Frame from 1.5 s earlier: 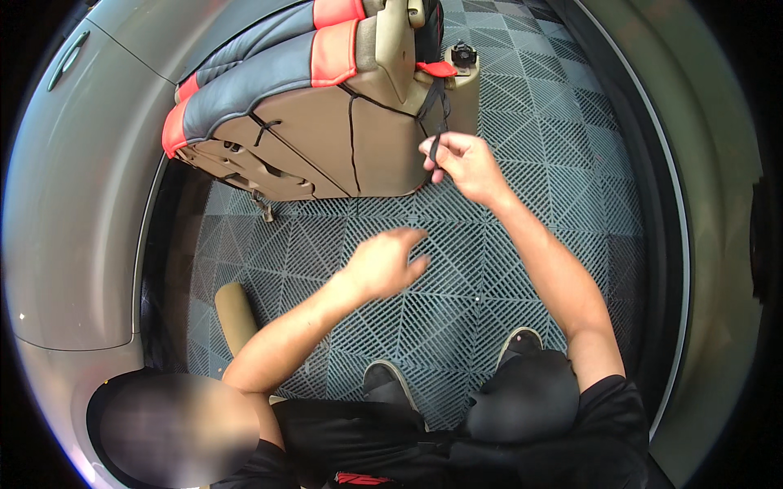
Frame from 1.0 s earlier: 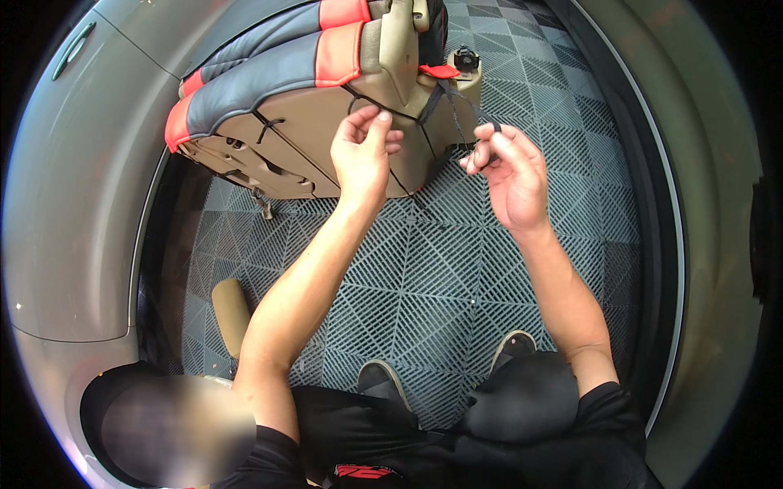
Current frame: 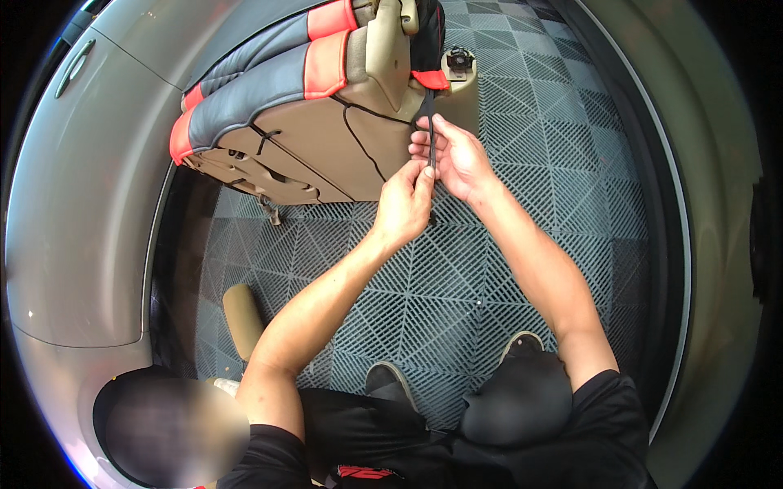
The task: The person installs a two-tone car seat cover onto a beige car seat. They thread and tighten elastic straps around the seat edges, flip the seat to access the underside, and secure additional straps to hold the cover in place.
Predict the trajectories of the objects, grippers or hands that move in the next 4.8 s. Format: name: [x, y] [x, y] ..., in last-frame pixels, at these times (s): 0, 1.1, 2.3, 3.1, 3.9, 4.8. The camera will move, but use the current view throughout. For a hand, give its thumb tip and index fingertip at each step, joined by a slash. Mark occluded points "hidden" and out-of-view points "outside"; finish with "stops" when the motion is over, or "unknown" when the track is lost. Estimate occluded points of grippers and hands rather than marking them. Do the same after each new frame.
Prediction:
black elastic strap: [431, 137] [443, 117] [427, 147] [406, 158] [401, 172] [467, 108]
thin black cord: [361, 141] [361, 141] [361, 141] [361, 141] [361, 141] [382, 128]
left hand: [429, 169]/[433, 176] [434, 164]/[431, 152] [412, 154]/[421, 160] [403, 215]/[402, 200] [346, 161]/[334, 144] [428, 110]/[425, 103]
right hand: [438, 116]/[421, 124] [451, 116]/[441, 123] [433, 185]/[426, 197] [411, 191]/[399, 181] [396, 206]/[390, 198] [468, 121]/[464, 126]

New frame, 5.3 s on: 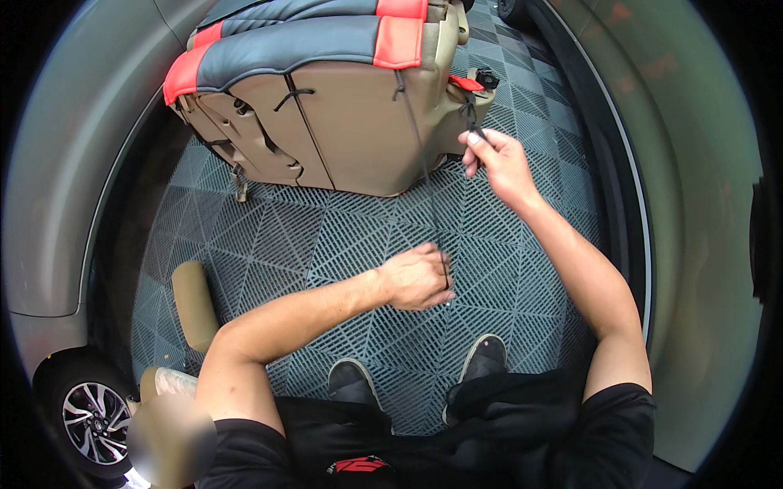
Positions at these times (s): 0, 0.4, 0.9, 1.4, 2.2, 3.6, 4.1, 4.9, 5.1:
black elastic strap: [473, 126] [483, 125] [484, 137] [460, 114] [437, 105] [500, 107] [480, 109] [487, 147] [480, 160]
thin black cord: [428, 183] [399, 180] [385, 143] [391, 150] [404, 93] [359, 162] [369, 167] [442, 193] [452, 195]
left hand: [450, 292]/[442, 281] [422, 267]/[421, 278] [360, 211]/[351, 222] [383, 229]/[378, 236] [400, 92]/[390, 83] [261, 121]/[279, 129] [254, 183]/[259, 194] [444, 180]/[442, 183] [440, 192]/[430, 190]
right hand: [471, 136]/[463, 147] [494, 131]/[490, 144] [480, 163]/[484, 181] [442, 123]/[445, 142] [412, 109]/[410, 118] [491, 111]/[487, 124] [486, 107]/[474, 123] [487, 164]/[477, 175] [484, 190]/[476, 194]

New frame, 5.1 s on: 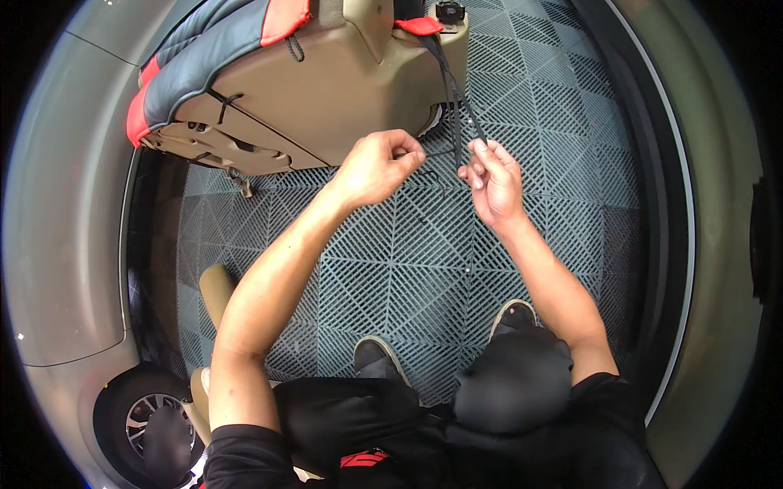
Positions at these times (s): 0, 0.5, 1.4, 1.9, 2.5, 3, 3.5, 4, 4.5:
black elastic strap: [465, 108] [435, 98] [434, 105] [423, 94] [423, 95] [426, 93] [422, 98] [414, 98] [420, 101]
thin black cord: [431, 159] [432, 147] [406, 148] [414, 123] [421, 163] [345, 239] [390, 248] [404, 234] [404, 234]
left hand: [421, 155]/[413, 154] [411, 147]/[384, 155] [374, 161]/[366, 169] [420, 166]/[411, 134] [357, 233]/[361, 197] [275, 349]/[276, 354] [356, 354]/[357, 355] [428, 132]/[424, 117] [426, 125]/[423, 124]
right hand: [477, 142]/[470, 148] [444, 128]/[440, 138] [443, 150]/[437, 152] [437, 158]/[431, 157] [433, 132]/[427, 134] [433, 123]/[429, 126] [426, 128]/[421, 132] [426, 140]/[427, 142] [425, 146]/[425, 144]

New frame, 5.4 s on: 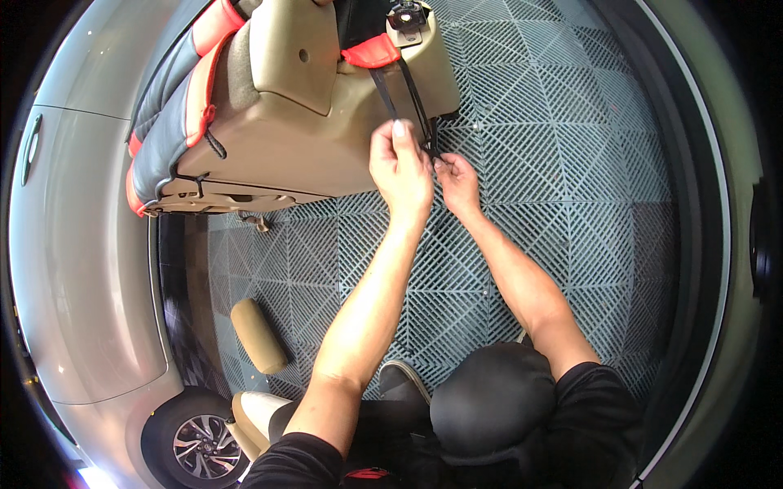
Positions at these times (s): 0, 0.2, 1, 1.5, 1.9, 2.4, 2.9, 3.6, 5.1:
black elastic strap: [391, 110] [390, 125] [403, 150] [417, 159] [386, 200] [280, 190] [317, 187] [347, 171] [417, 116]
thin black cord: [426, 251] [426, 251] [379, 186] [427, 227] [397, 226] [366, 329] [409, 291] [358, 273] [460, 223]
left hand: [398, 120]/[409, 125] [399, 150]/[408, 155] [430, 229]/[436, 231] [454, 280]/[455, 277] [399, 338]/[406, 339] [237, 300]/[256, 307] [299, 283]/[313, 283] [346, 247]/[356, 239] [443, 163]/[453, 166]
right hand: [435, 160]/[436, 157] [429, 159]/[430, 151] [441, 145]/[432, 132] [425, 133]/[412, 138] [426, 254]/[409, 222] [468, 349]/[464, 325] [539, 261]/[534, 267] [378, 245]/[380, 239] [455, 160]/[456, 161]

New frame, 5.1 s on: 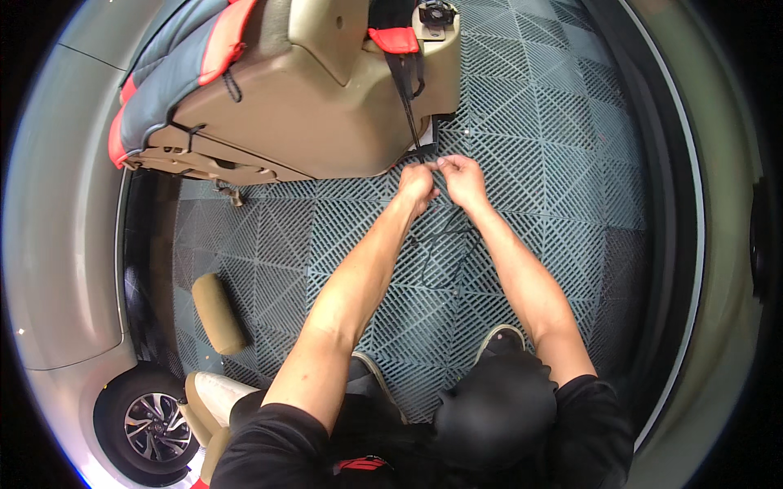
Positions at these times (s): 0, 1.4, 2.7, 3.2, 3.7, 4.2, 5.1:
black elastic strap: [409, 112] [381, 129] [405, 128] [405, 119] [429, 123] [399, 123] [399, 124]
thin black cord: [438, 220] [441, 224] [435, 242] [429, 243] [440, 240] [431, 246] [434, 243]
left hand: [426, 161]/[435, 166] [415, 153]/[425, 167] [418, 161]/[418, 176] [427, 168]/[425, 169] [413, 162]/[414, 170] [405, 165]/[407, 164] [407, 167]/[411, 173]
right hand: [438, 160]/[439, 161] [426, 161]/[427, 170] [430, 191]/[434, 193] [406, 157]/[409, 153] [441, 151]/[444, 150] [413, 168]/[415, 167] [407, 164]/[409, 157]

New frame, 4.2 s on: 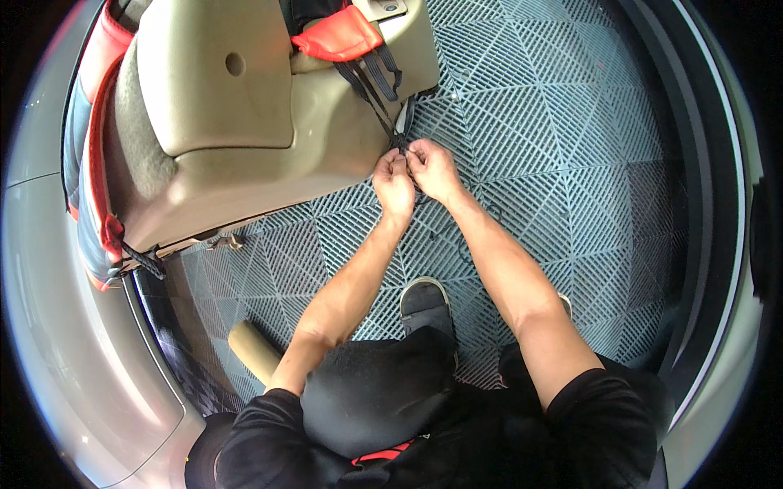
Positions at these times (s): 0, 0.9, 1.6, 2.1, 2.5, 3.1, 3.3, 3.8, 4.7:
thin black cord: [453, 232] [455, 230] [450, 232] [452, 229] [454, 231] [460, 223] [459, 222] [461, 213] [473, 236]
short black elastic loop: [388, 73] [388, 73] [388, 73] [388, 73] [388, 73] [388, 73] [388, 73] [388, 73] [397, 94]
left hand: [399, 153]/[401, 150] [403, 154]/[408, 158] [409, 158]/[398, 152] [407, 151]/[400, 164] [404, 151]/[400, 166] [403, 158]/[397, 166] [405, 160]/[401, 163] [403, 150]/[400, 152] [405, 154]/[403, 159]
right hand: [409, 154]/[411, 151] [402, 153]/[401, 143] [404, 158]/[404, 163] [404, 161]/[402, 167] [405, 161]/[399, 160] [394, 143]/[399, 151] [393, 154]/[400, 164] [402, 138]/[408, 151] [409, 161]/[413, 176]

